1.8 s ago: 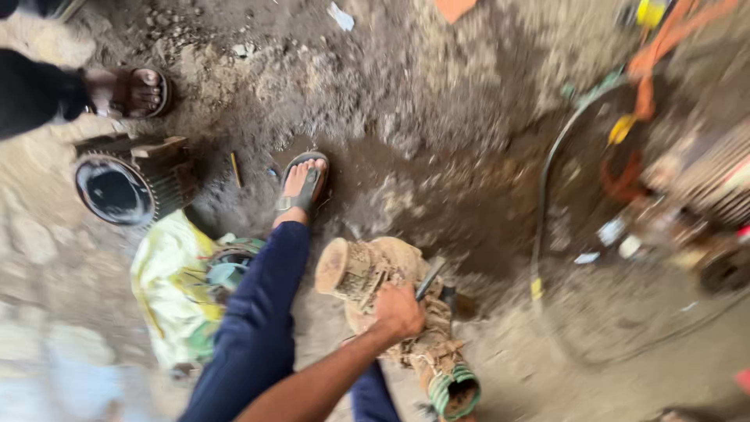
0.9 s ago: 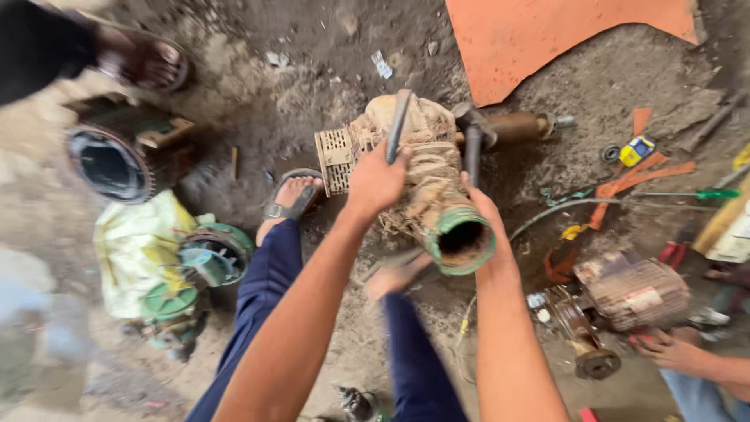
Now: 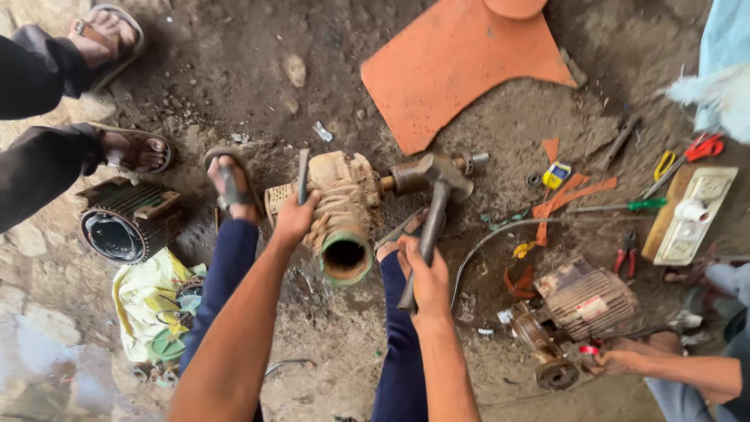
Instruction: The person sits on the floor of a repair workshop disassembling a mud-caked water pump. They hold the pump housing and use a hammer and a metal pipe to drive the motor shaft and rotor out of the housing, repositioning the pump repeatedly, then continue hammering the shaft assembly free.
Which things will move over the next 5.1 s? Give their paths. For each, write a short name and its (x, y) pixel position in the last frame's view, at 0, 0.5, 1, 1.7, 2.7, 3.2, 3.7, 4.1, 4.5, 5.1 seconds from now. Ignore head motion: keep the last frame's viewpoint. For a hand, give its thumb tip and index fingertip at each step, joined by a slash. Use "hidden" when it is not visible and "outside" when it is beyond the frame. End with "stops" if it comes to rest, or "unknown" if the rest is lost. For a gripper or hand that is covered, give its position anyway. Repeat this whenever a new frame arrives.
mud-caked water pump: (340, 209) (335, 173) (317, 151) (312, 96) stops
metal chisel: (302, 179) (306, 106) (235, 120) (261, 173) (310, 224) (218, 168) (141, 142) (157, 158) stops
sledge hammer with metal handle: (436, 211) (368, 37) (356, 3) outside (325, 244) (242, 193) (166, 157) (184, 170) stops
left hand: (323, 186)/(321, 190) (320, 111)/(319, 132) (249, 127)/(262, 129) (268, 178)/(281, 179) (320, 221)/(336, 235) (233, 164)/(242, 176) (157, 137)/(169, 149) (171, 146)/(182, 157) stops
right hand: (413, 244)/(407, 240) (359, 87)/(358, 92) (344, 29)/(345, 39) outside (313, 292)/(333, 276) (262, 70)/(280, 69) unknown

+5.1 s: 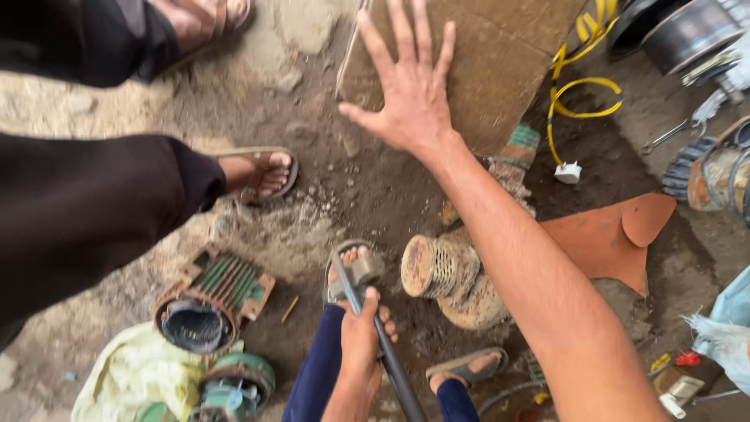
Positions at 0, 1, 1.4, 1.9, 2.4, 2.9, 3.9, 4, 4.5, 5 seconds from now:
metal chisel: (347, 287) (356, 292) (312, 311) (332, 312) (346, 323) (339, 326) (359, 347) (372, 339) (408, 362) (408, 365)
sledge hammer with metal handle: (377, 322) (389, 330) (357, 339) (368, 339) (384, 342) (367, 344) (375, 360) (388, 360) (432, 380) (425, 391)
low wooden stool: (469, 64) (394, 80) (417, 136) outside outside outside outside outside outside outside
left hand: (373, 291)/(374, 303) (378, 293)/(386, 305) (330, 300)/(346, 309) (346, 301)/(361, 310) (357, 310)/(371, 313) (343, 311)/(363, 318) (360, 314)/(378, 321) (374, 308)/(393, 318) (415, 324)/(420, 335) (414, 340)/(428, 347)
right hand: (345, 115)/(366, 18) (492, 7)/outside (461, 87)/(482, 56) outside/(735, 371) outside outside outside/(389, 416) outside/(389, 405) outside/(428, 408) outside

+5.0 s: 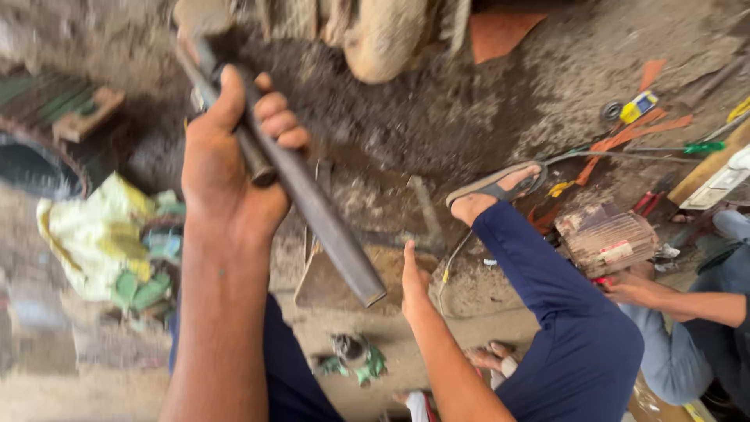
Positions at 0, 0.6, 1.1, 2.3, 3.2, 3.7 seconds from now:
metal chisel: (229, 117) (209, 101) (217, 73) hidden (287, 256) (530, 43)
sledge hammer with metal handle: (281, 158) (258, 140) (269, 118) (388, 42) (365, 265) (546, 90)
low wooden stool: (357, 272) (365, 271) (364, 266) (412, 244) stops
left hand: (222, 69)/(260, 83) (199, 48)/(246, 65) (212, 20)/(256, 38) outside (359, 273)/(349, 236) (515, 90)/(514, 71)
right hand: (407, 237)/(416, 266) (402, 234)/(439, 263) (427, 225)/(450, 246) outside/(625, 150) (380, 210)/(357, 168) (619, 81)/(562, 86)

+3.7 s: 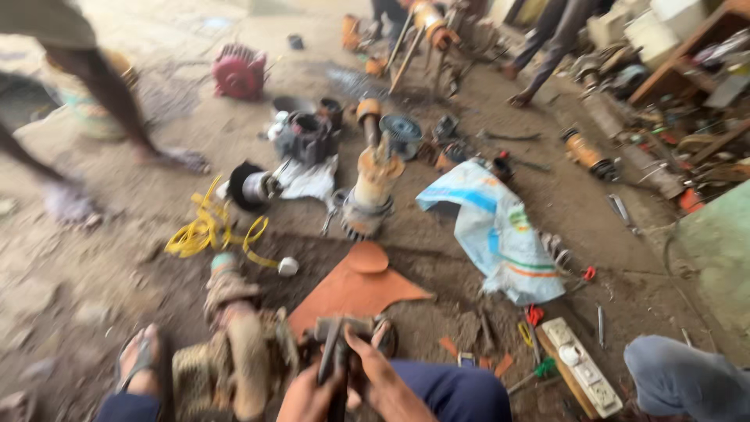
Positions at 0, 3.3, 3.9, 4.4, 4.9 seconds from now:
metal chisel: (329, 349) (288, 402) (335, 371) (311, 363) (311, 358)
sledge hammer with metal handle: (343, 358) hidden (402, 381) (397, 374) (387, 371)
left hand: (337, 372)/(336, 368) (301, 397)/(298, 398) (347, 365)/(336, 364) (335, 343)/(323, 351) (329, 342)/(320, 351)

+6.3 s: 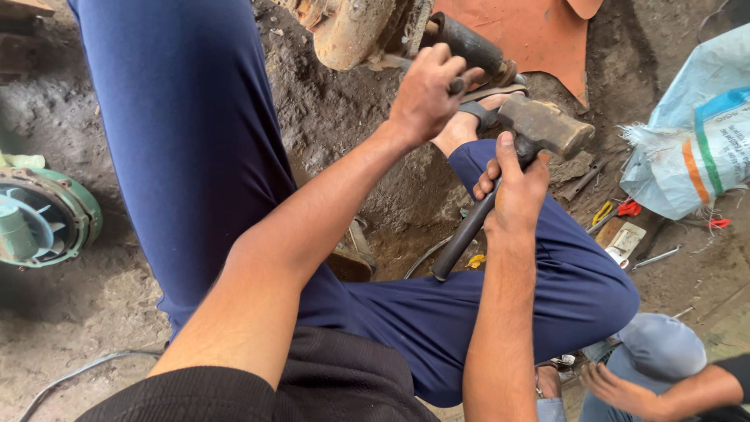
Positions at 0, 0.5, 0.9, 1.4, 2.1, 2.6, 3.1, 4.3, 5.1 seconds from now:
sledge hammer with metal handle: (516, 164) (506, 164) (497, 152) (705, 172) (495, 176) (482, 175) (470, 172) (482, 154) (479, 151)
left hand: (476, 74)/(457, 77) (476, 76)/(453, 81) (475, 67)/(448, 77) (464, 58)/(450, 65) (457, 67)/(442, 69) (474, 75)/(448, 84) (471, 73)/(444, 88) (468, 64)/(448, 82) (457, 65)/(443, 75)
right hand: (505, 135)/(512, 148) (499, 133)/(513, 135) (478, 131)/(483, 134) outside (471, 167)/(485, 167) (460, 166)/(471, 166) (448, 164)/(459, 166) (458, 139)/(468, 147) (448, 145)/(448, 155)

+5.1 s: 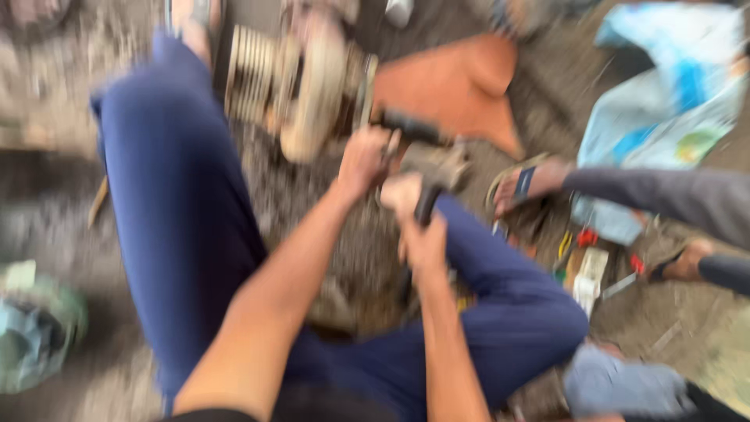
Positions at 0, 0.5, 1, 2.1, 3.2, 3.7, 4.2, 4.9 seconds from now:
sledge hammer with metal handle: (427, 205) (418, 204) (416, 206) hidden (447, 225) (434, 186) (711, 241) (468, 225)
left hand: (398, 140)/(389, 148) (401, 153)/(391, 153) (403, 150)/(388, 158) (390, 149)/(392, 142) (392, 151)/(392, 150) (393, 137)/(390, 135) (392, 141)/(392, 133) (401, 136)/(396, 124)
right hand: (400, 204)/(402, 212) (397, 200)/(399, 216) (397, 204)/(398, 217) (456, 189)/(464, 195) (420, 231)/(430, 242) (410, 196)/(417, 205) (601, 209)/(594, 208) (437, 204)/(446, 219)

